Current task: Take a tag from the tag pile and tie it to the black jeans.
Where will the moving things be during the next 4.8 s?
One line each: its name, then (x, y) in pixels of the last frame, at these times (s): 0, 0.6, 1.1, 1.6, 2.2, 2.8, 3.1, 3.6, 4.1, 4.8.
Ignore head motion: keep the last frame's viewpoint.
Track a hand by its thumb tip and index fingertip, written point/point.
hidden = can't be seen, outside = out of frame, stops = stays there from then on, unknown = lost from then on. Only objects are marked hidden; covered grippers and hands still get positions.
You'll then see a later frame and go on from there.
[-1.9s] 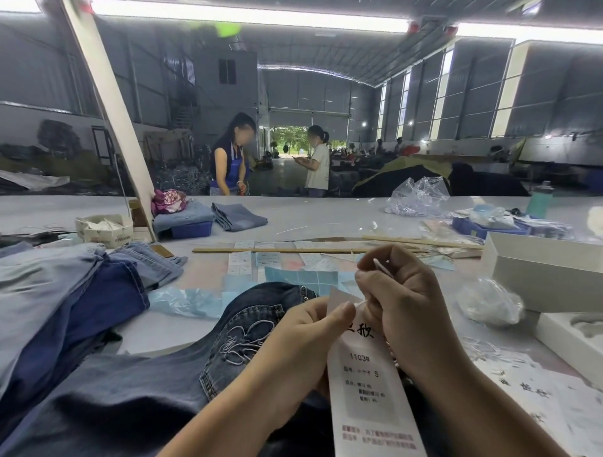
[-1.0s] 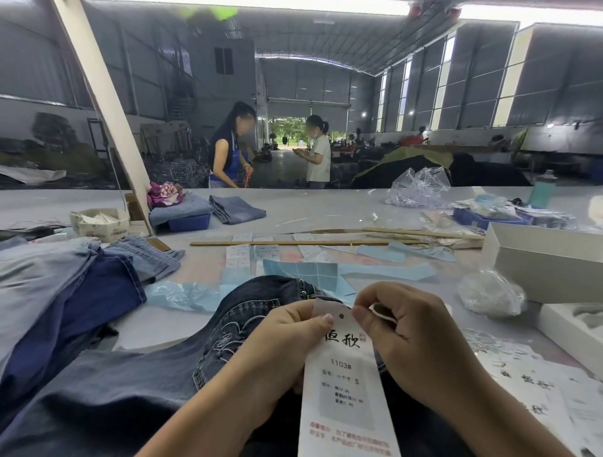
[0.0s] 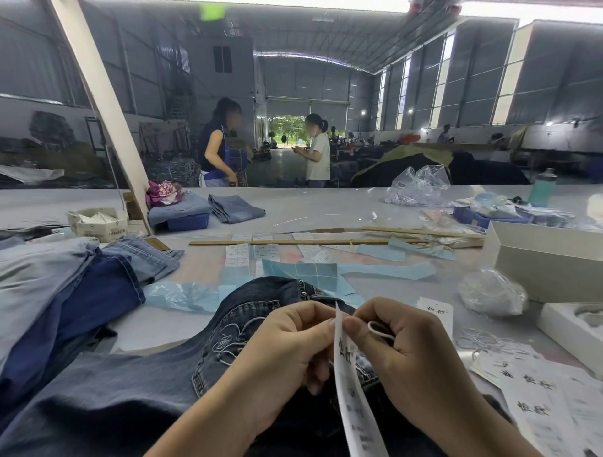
white paper hang tag: (354, 391) (361, 390) (376, 393) (391, 406) (394, 451) outside outside outside outside outside
white tag string: (380, 331) (399, 317) (397, 328) (399, 307) (359, 367) (422, 412) (418, 421) (408, 424) (406, 448) (401, 434)
black embroidered jeans: (203, 372) (203, 372) (203, 372) (203, 372) (203, 372) (210, 394) (214, 388) (269, 435) (203, 395) (225, 403)
left hand: (351, 322)/(353, 335) (356, 309)/(361, 326) (363, 306)/(354, 330) (379, 323)/(381, 330) (349, 325)/(353, 328) (372, 381)/(363, 378) (377, 384)/(368, 380) (343, 360)/(340, 345) (349, 337)/(354, 336) (348, 345)/(354, 329)
right hand: (340, 321)/(351, 344) (360, 303)/(365, 324) (360, 323)/(367, 345) (366, 303)/(355, 308) (339, 336)/(343, 351) (384, 360)/(385, 371) (392, 369)/(401, 392) (375, 374)/(375, 384) (368, 390)/(373, 405) (365, 364)/(374, 388)

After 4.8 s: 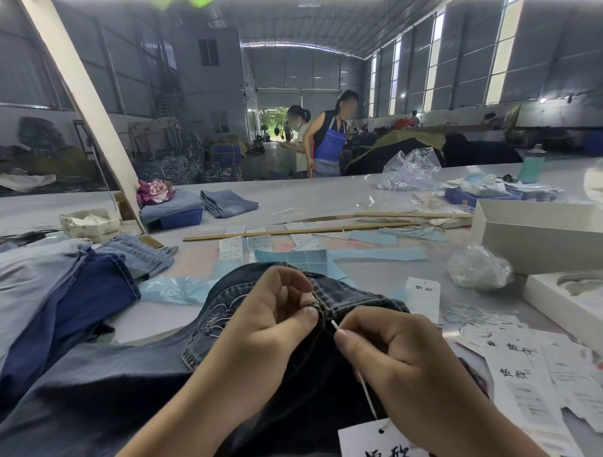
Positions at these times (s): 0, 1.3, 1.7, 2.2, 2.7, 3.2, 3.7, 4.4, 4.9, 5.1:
white paper hang tag: (377, 443) (341, 454) (369, 451) (389, 446) (392, 439) (393, 441) (370, 419) (422, 422) (443, 394) (437, 393)
white tag string: (366, 391) (338, 422) (365, 401) (387, 396) (384, 380) (384, 379) (404, 346) (433, 348) (425, 307) (425, 306)
black embroidered jeans: (193, 367) (181, 378) (179, 378) (206, 358) (199, 357) (209, 361) (242, 368) stops
left hand: (318, 315)/(321, 300) (301, 359)/(317, 346) (323, 342)/(321, 348) (368, 337)/(370, 342) (361, 321)/(375, 320) (366, 320)/(374, 324) (372, 290)/(383, 297) (419, 312)/(423, 316) (426, 306)/(425, 312) (425, 298)/(425, 303)
right hand: (333, 331)/(343, 353) (306, 365)/(309, 381) (347, 356)/(348, 371) (373, 353)/(373, 363) (366, 334)/(374, 346) (364, 332)/(370, 347) (435, 362)/(404, 350) (450, 311)/(434, 306) (442, 304)/(436, 288) (438, 306)/(430, 285)

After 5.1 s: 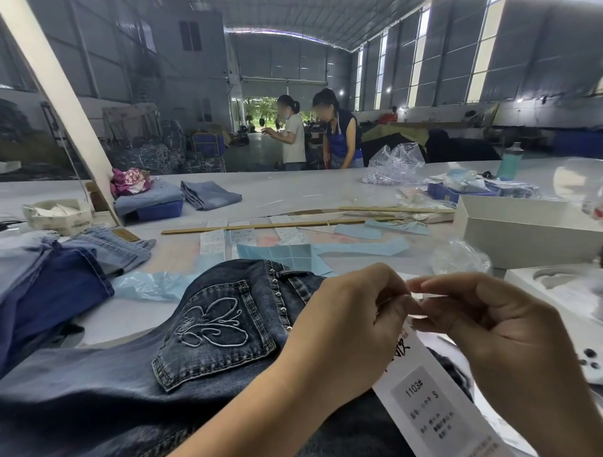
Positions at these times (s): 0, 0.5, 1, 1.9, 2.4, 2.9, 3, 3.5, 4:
white paper hang tag: (426, 398) (425, 398) (423, 401) (420, 403) (419, 409) (417, 411) (418, 412) (420, 408) (361, 396)
white tag string: (415, 306) (428, 297) (419, 302) (410, 307) (402, 309) (399, 314) (397, 315) (371, 320) (351, 302)
left hand: (414, 298)/(415, 303) (426, 299)/(426, 308) (415, 296)/(418, 308) (408, 304)/(407, 310) (405, 310)/(402, 314) (403, 316)/(399, 317) (405, 323)/(400, 321) (370, 287)/(360, 296) (337, 264)/(334, 274)
right hand: (428, 306)/(420, 284) (433, 301)/(433, 299) (446, 334)/(412, 303) (435, 325)/(411, 298) (405, 318)/(402, 302) (403, 322)/(399, 307) (420, 337)/(399, 310) (380, 335)/(383, 314) (381, 337)/(385, 331)

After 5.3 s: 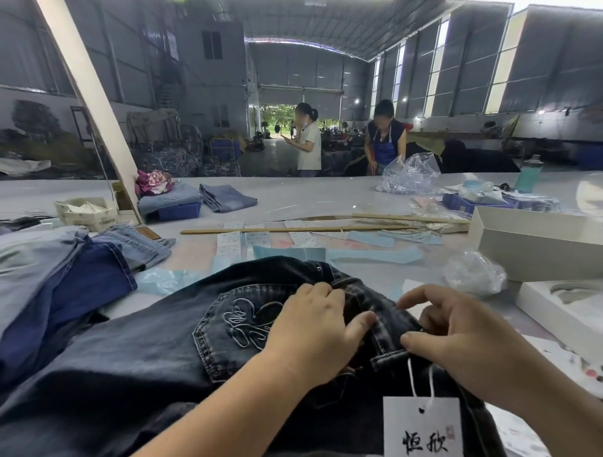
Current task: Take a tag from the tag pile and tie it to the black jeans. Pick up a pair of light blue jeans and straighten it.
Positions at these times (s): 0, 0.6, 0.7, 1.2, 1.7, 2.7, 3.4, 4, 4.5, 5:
black embroidered jeans: (217, 363) (205, 359) (201, 355) (232, 384) (179, 391) stops
light blue jeans: (28, 273) (28, 273) (28, 273) (28, 273) outside outside outside (59, 236) (48, 275) (76, 294)
left hand: (369, 308)/(345, 303) (339, 336)/(313, 285) (330, 320)/(311, 275) (241, 303)/(239, 292) (25, 336)/outside outside (47, 339)/(23, 330) (93, 279)/(69, 274) outside (165, 371)/(163, 290)
right hand: (398, 340)/(396, 318) (404, 338)/(384, 321) (381, 312)/(365, 290) (233, 329)/(242, 297) (54, 327)/(75, 307) (31, 271)/(47, 283) (85, 257)/(97, 237) (113, 205)/(136, 195) (208, 296)/(208, 257) (224, 193)/(213, 199)

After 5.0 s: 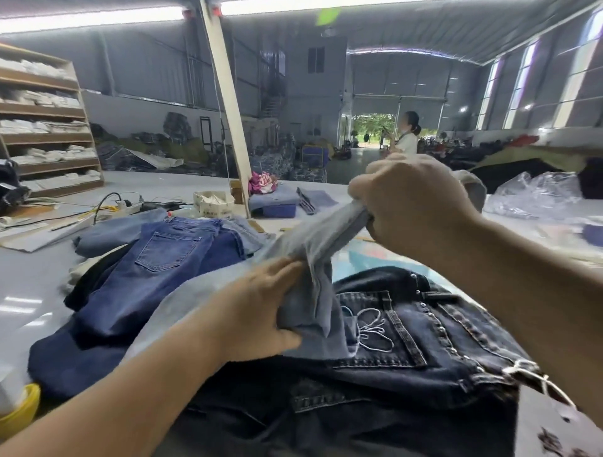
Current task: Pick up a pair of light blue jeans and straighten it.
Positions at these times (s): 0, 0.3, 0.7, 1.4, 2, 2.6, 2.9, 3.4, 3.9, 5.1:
light blue jeans: (297, 269) (332, 316) (332, 289) (330, 342) (413, 337) (388, 343) (381, 347) (394, 336) (332, 320) (315, 321)
left hand: (301, 347)/(304, 278) (316, 343)/(336, 285) (302, 295)/(299, 286) (241, 372)/(284, 355) (431, 276)/(414, 276) (406, 322)/(411, 323) (393, 328)/(404, 328) (380, 278)/(364, 263) (393, 293)/(407, 287) (385, 299)/(395, 302)
right hand: (371, 200)/(360, 205) (388, 332)/(374, 304) (442, 323)/(377, 311) (353, 386)/(330, 359) (473, 339)/(489, 340) (428, 365)/(416, 345) (462, 313)/(465, 315) (419, 284)/(429, 308) (413, 287)/(407, 289) (408, 296)/(400, 295)

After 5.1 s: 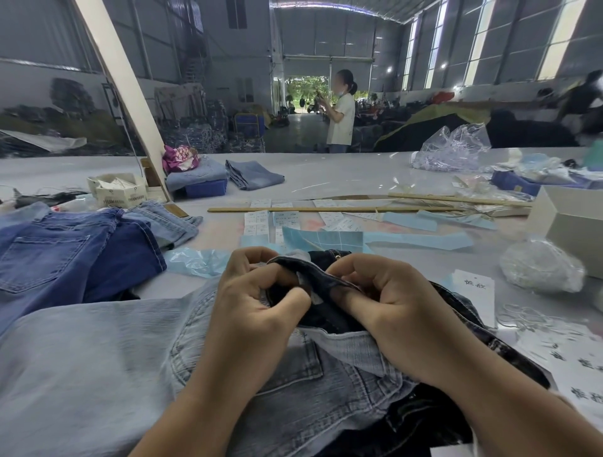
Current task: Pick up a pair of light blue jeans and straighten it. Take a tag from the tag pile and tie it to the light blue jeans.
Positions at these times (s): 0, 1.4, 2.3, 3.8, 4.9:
light blue jeans: (184, 363) (183, 362) (310, 322) (377, 282) (377, 282)
blue-backed label sticker sheet: (323, 240) (323, 240) (323, 240) (336, 233) (366, 236)
left hand: (302, 294)/(315, 295) (301, 290)/(318, 294) (364, 274)/(359, 266) (330, 255)/(335, 252) (338, 267)/(329, 243)
right hand: (331, 284)/(318, 287) (332, 281)/(322, 288) (366, 224)/(367, 227) (350, 247)/(346, 257) (354, 251)/(350, 244)

